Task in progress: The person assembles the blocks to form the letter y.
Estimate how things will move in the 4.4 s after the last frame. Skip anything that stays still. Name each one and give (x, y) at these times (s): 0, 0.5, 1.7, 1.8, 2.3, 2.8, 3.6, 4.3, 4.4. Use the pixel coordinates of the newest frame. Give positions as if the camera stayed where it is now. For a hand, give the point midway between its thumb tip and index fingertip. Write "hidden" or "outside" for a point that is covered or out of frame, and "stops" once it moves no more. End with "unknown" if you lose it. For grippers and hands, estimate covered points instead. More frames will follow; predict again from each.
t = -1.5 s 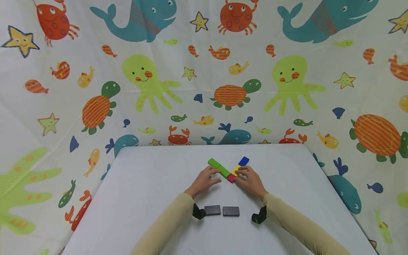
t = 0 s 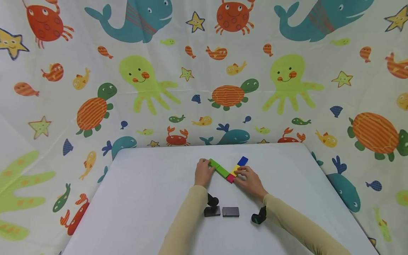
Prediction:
left hand: (209, 165) (210, 165) (211, 165) (211, 165) (211, 165) (210, 163) (227, 199) (231, 219) (231, 216)

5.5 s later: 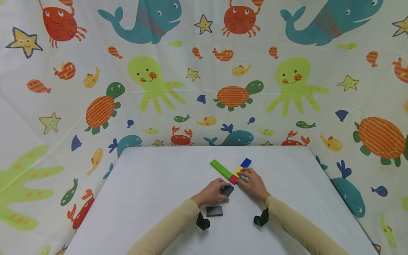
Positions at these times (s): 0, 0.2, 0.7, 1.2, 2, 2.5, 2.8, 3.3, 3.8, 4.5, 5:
left hand: (227, 194) (226, 194) (226, 191) (225, 190) (226, 191) (226, 190) (226, 190) (226, 190) (226, 190) (226, 190) (217, 195)

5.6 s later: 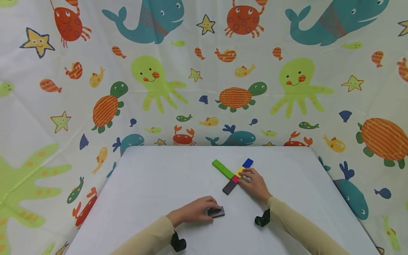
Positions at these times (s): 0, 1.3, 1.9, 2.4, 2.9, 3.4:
dark gray rectangular block: (216, 212) (219, 204) (221, 200) stops
left hand: (214, 217) (217, 207) (217, 203) stops

